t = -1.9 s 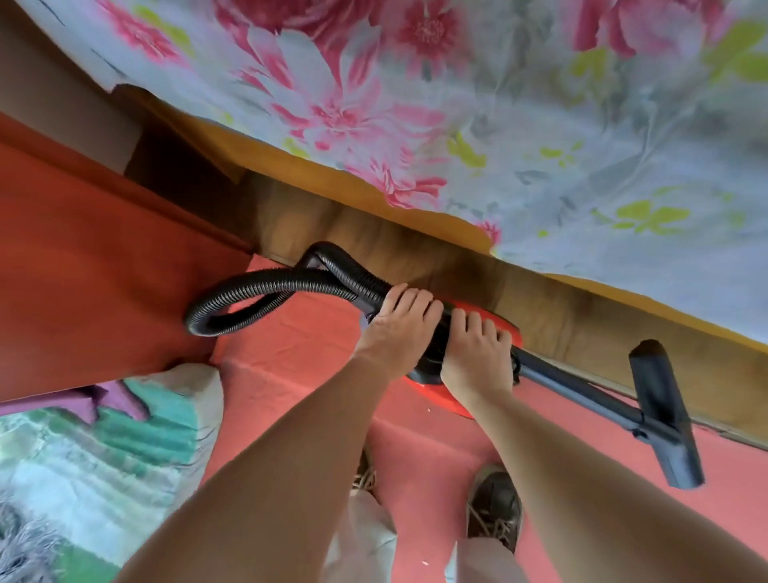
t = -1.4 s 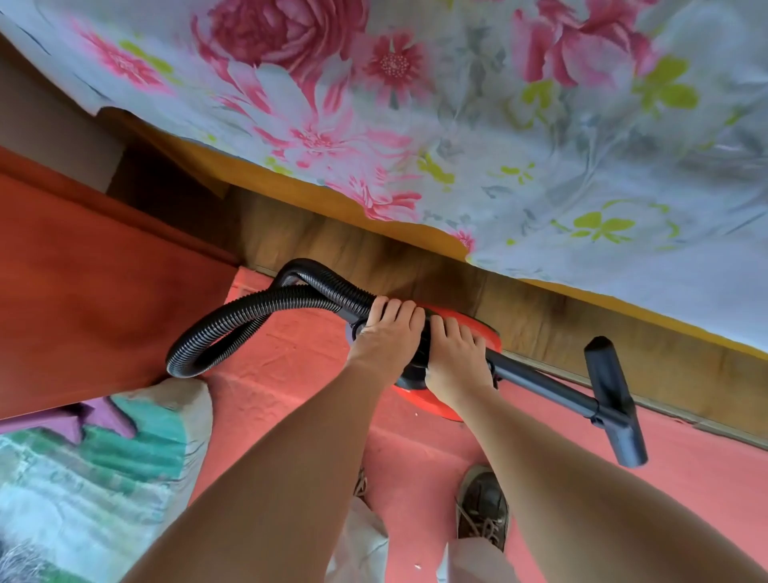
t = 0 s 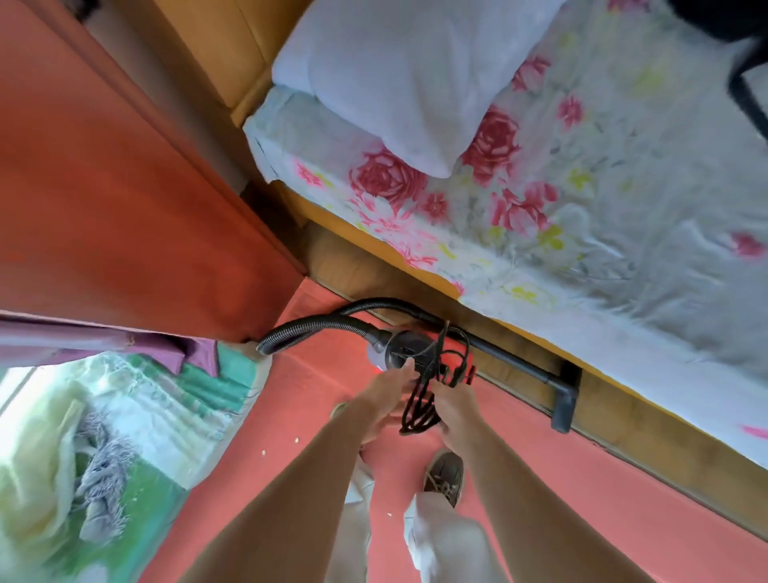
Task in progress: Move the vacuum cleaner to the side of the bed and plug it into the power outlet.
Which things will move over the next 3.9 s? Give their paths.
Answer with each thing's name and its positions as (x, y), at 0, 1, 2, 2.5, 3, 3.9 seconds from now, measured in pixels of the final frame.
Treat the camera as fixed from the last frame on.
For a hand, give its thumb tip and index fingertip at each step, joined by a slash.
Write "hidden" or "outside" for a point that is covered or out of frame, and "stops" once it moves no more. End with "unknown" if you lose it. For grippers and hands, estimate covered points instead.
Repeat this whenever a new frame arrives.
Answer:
black power cord with plug: (422, 403) (218, 357) outside outside outside outside
left hand: (415, 361)/(426, 384) (72, 201)/(124, 272) unknown
right hand: (430, 386)/(421, 389) (247, 337)/(243, 351) outside/(52, 114) outside unknown

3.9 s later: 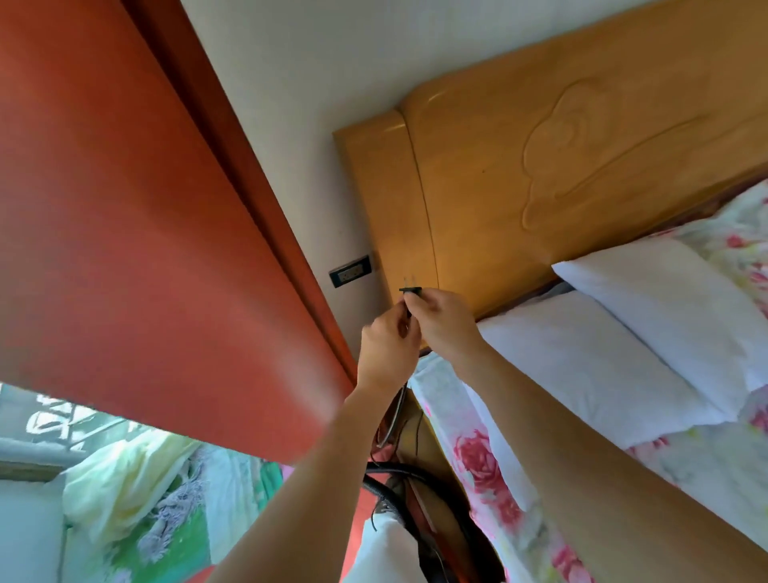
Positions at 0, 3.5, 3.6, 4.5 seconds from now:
black power cord with plug: (408, 319) (349, 335) (351, 337) (411, 446)
right hand: (408, 294)/(396, 308) (397, 350)/(392, 353) (420, 373)/(414, 377) outside

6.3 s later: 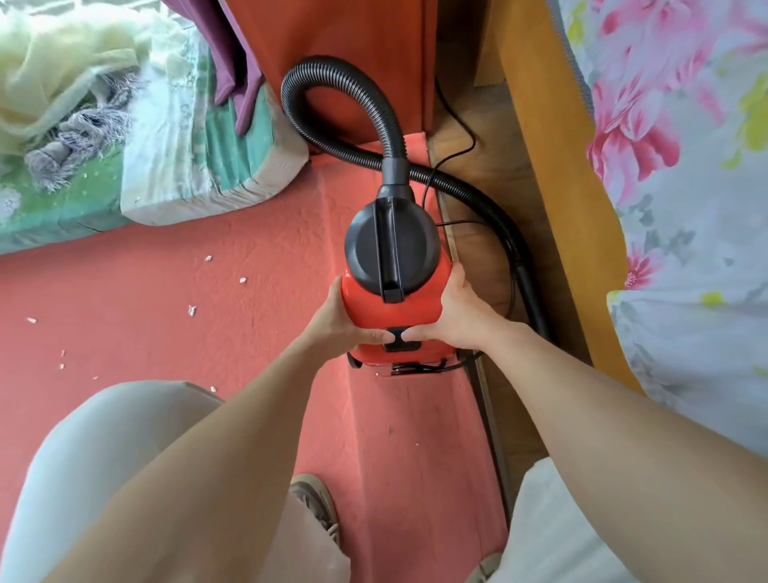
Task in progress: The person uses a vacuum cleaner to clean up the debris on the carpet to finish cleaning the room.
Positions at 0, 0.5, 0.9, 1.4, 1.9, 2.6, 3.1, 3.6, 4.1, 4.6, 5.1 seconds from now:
red and black canister vacuum cleaner: (395, 279) (393, 285) (393, 285) (396, 295) (399, 291) (398, 291) (397, 290) (395, 302) (378, 299) (367, 301) (365, 327)
black vacuum wand with nozzle and hose: (534, 310) (534, 310) (534, 310) (535, 330) (536, 340) (514, 194) (503, 208) (528, 262) (509, 343) (480, 370) (482, 324)
left hand: (397, 343)/(360, 279) (397, 348)/(347, 285) (398, 347)/(346, 282) (341, 289)/(336, 280) (357, 234)/(365, 228) (394, 205)/(368, 209) (405, 213)/(369, 205) (392, 231)/(376, 214) (371, 237)/(364, 214) (363, 226)/(355, 208) (355, 262)/(358, 244)
right hand: (401, 337)/(447, 263) (402, 346)/(443, 259) (405, 345)/(443, 260) (441, 272)/(459, 265) (535, 345)/(560, 326) (504, 155)/(525, 171) (490, 173)/(517, 189) (507, 215)/(547, 213) (494, 312)/(521, 301) (467, 333)/(486, 326) (465, 247)/(479, 262)

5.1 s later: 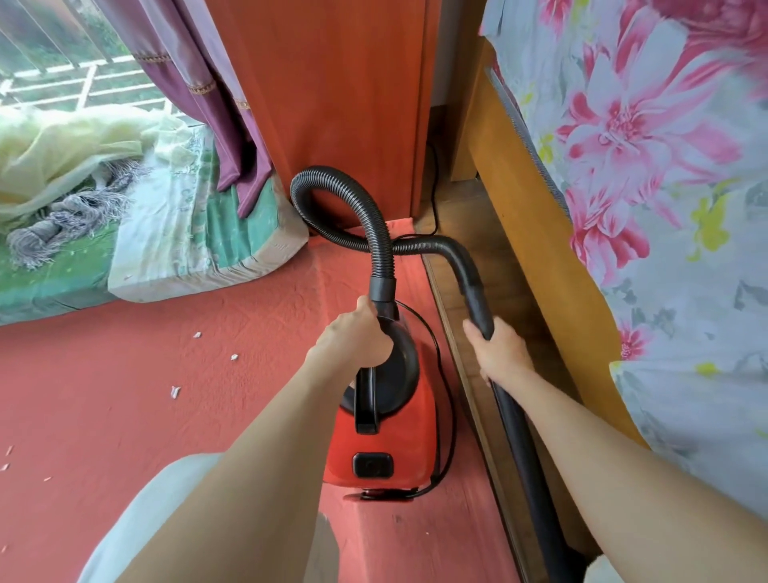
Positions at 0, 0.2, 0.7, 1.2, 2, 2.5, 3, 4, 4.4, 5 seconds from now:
red and black canister vacuum cleaner: (379, 403) (380, 403) (384, 404) (353, 406) stops
black vacuum wand with nozzle and hose: (506, 397) (536, 347) (548, 306) (481, 272) hidden outside (100, 296) (258, 253) (214, 277) (191, 283)
left hand: (372, 338)/(371, 320) (371, 339)/(372, 318) (374, 329)/(374, 314) (479, 258)/(512, 273) (103, 277)/(99, 222) (62, 242)/(9, 203) (261, 232)/(257, 247) (349, 231)/(341, 242) (325, 243)/(316, 250) (300, 236)/(297, 259)
right hand: (466, 320)/(477, 333) (491, 239)/(498, 266) (550, 91)/(548, 154) (427, 120)/(450, 162) (51, 24)/(96, 146) (177, 58)/(187, 90) (384, 169)/(379, 161) (397, 247)/(382, 246) (354, 247)/(334, 246) (389, 248)/(389, 251)

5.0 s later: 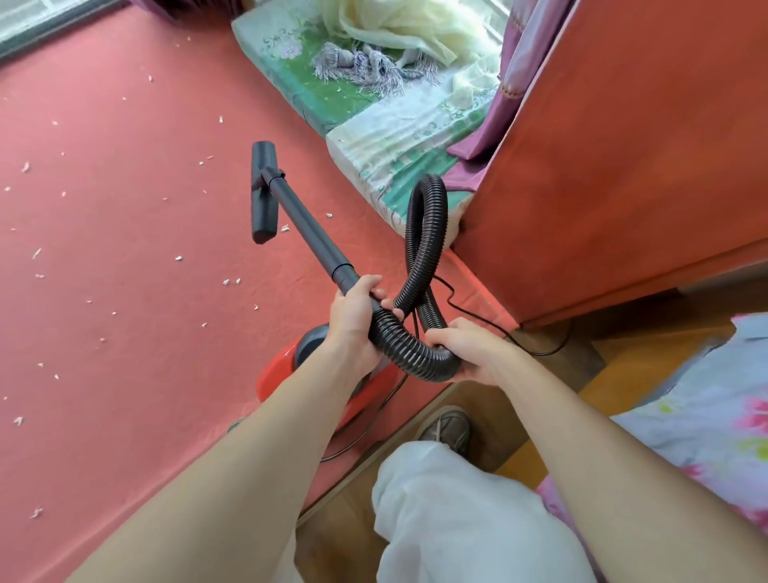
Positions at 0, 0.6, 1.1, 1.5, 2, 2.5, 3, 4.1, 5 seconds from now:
red and black canister vacuum cleaner: (300, 364) (300, 364) (300, 364) (300, 364) (300, 364) (327, 368) (316, 382) stops
black vacuum wand with nozzle and hose: (312, 234) (314, 259) (327, 171) (438, 235) (457, 284) (441, 314) (438, 309) (377, 328) (354, 243)
black power cord with plug: (480, 319) (480, 319) (480, 319) (480, 319) (480, 319) (480, 319) (396, 308) (275, 101) (310, 168)
left hand: (385, 283)/(371, 288) (388, 283)/(382, 289) (452, 320)/(417, 284) (430, 318)/(415, 282) (395, 275)/(386, 276) (339, 269)/(337, 239) (385, 311)/(373, 309) (267, 99)/(245, 111) (313, 170)/(296, 192)
right hand: (426, 348)/(429, 346) (441, 302)/(440, 308) (359, 252)/(376, 246) (441, 302)/(455, 321) (469, 331)/(468, 377) (448, 345)/(446, 390) (446, 347)/(444, 392) (444, 433)/(456, 488) (361, 264)/(372, 310)

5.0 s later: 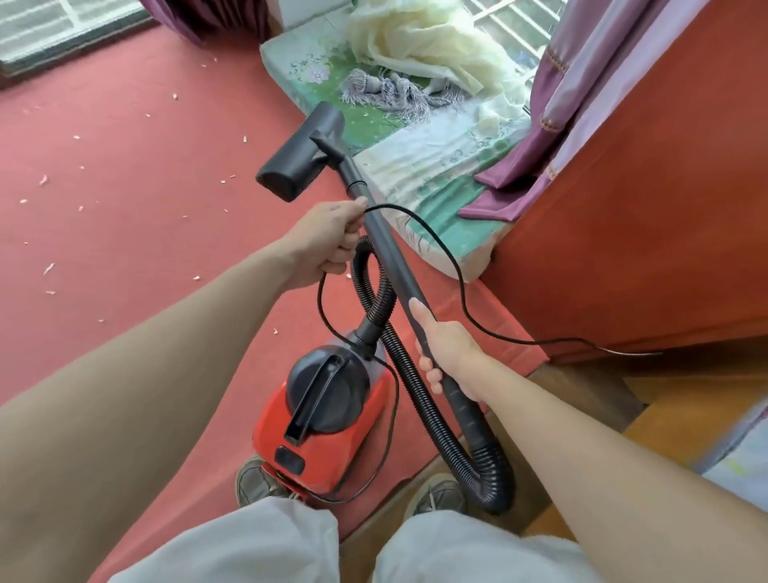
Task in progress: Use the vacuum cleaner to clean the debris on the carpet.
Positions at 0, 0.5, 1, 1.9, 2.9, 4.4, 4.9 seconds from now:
black vacuum wand with nozzle and hose: (402, 276) (328, 252) (246, 237) (187, 192) (212, 184) (269, 309) (204, 341)
black power cord with plug: (402, 210) (355, 338) (319, 303) stops
left hand: (366, 201)/(350, 224) (386, 317)/(371, 327) (280, 230)/(304, 244) (226, 111)/(258, 122) (194, 255)/(238, 246) (309, 322)/(331, 334) (229, 351)/(261, 367)
right hand: (410, 300)/(419, 348) (334, 232)/(324, 274) (521, 443)/(530, 455) (405, 169)/(431, 172) (225, 238)/(245, 261) (298, 330)/(299, 360) (226, 360)/(226, 400)

